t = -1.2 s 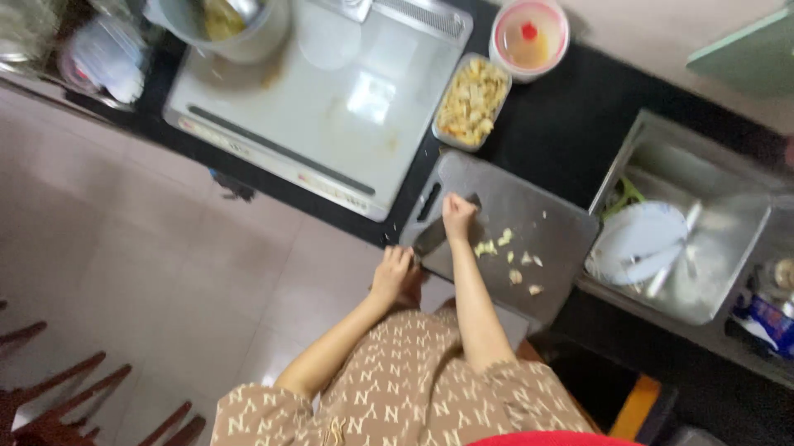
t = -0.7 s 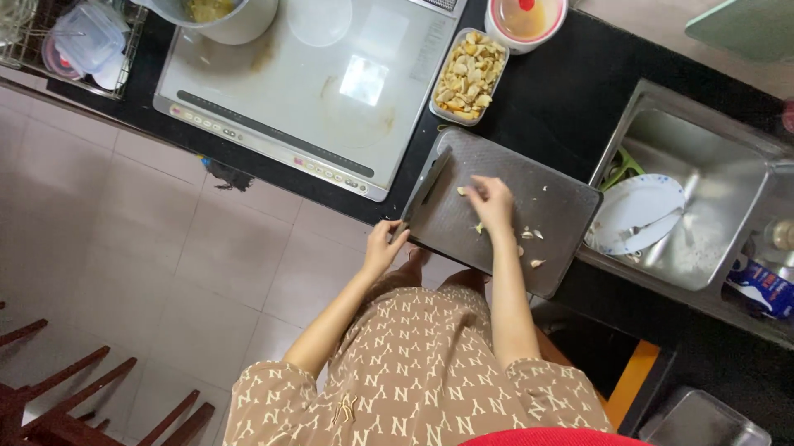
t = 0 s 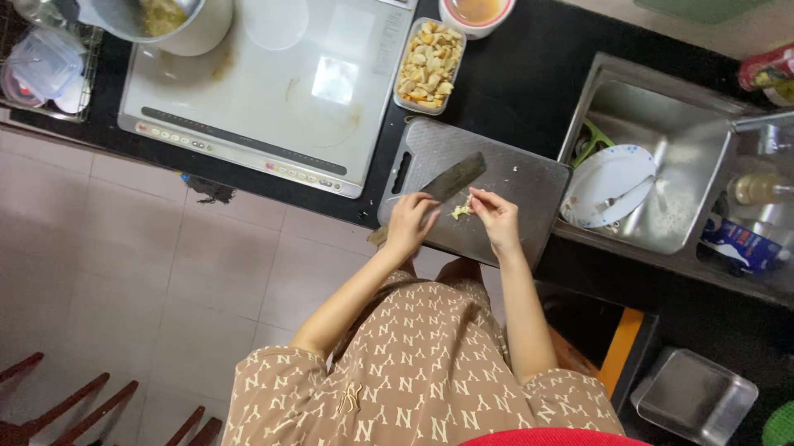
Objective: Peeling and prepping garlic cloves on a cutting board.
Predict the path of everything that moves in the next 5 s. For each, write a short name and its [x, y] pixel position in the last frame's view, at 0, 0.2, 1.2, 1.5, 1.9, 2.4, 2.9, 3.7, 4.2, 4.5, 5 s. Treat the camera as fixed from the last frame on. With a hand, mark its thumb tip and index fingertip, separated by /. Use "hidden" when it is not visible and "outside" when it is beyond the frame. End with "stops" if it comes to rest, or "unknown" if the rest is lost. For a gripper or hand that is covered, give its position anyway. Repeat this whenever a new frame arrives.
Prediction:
garlic clove: [470, 195] [477, 196] [520, 209] [524, 212] [531, 213] [534, 210] [537, 214] [539, 218] [541, 217] stops
left hand: [438, 214]/[435, 203] [471, 212]/[470, 205] [515, 216]/[512, 211] [520, 219]/[518, 214] [527, 220]/[523, 216] [531, 218]/[529, 212] [532, 229]/[533, 219] [537, 228]/[534, 217] [546, 232]/[539, 217] [539, 227]/[539, 214] [539, 224]/[539, 215]
right hand: [473, 200]/[471, 190] [481, 209]/[481, 196] [523, 216]/[525, 207] [531, 219]/[531, 208] [536, 217]/[536, 207] [541, 215]/[542, 205] [543, 218]/[538, 209] [547, 221]/[540, 214] [548, 221]/[546, 215] stops

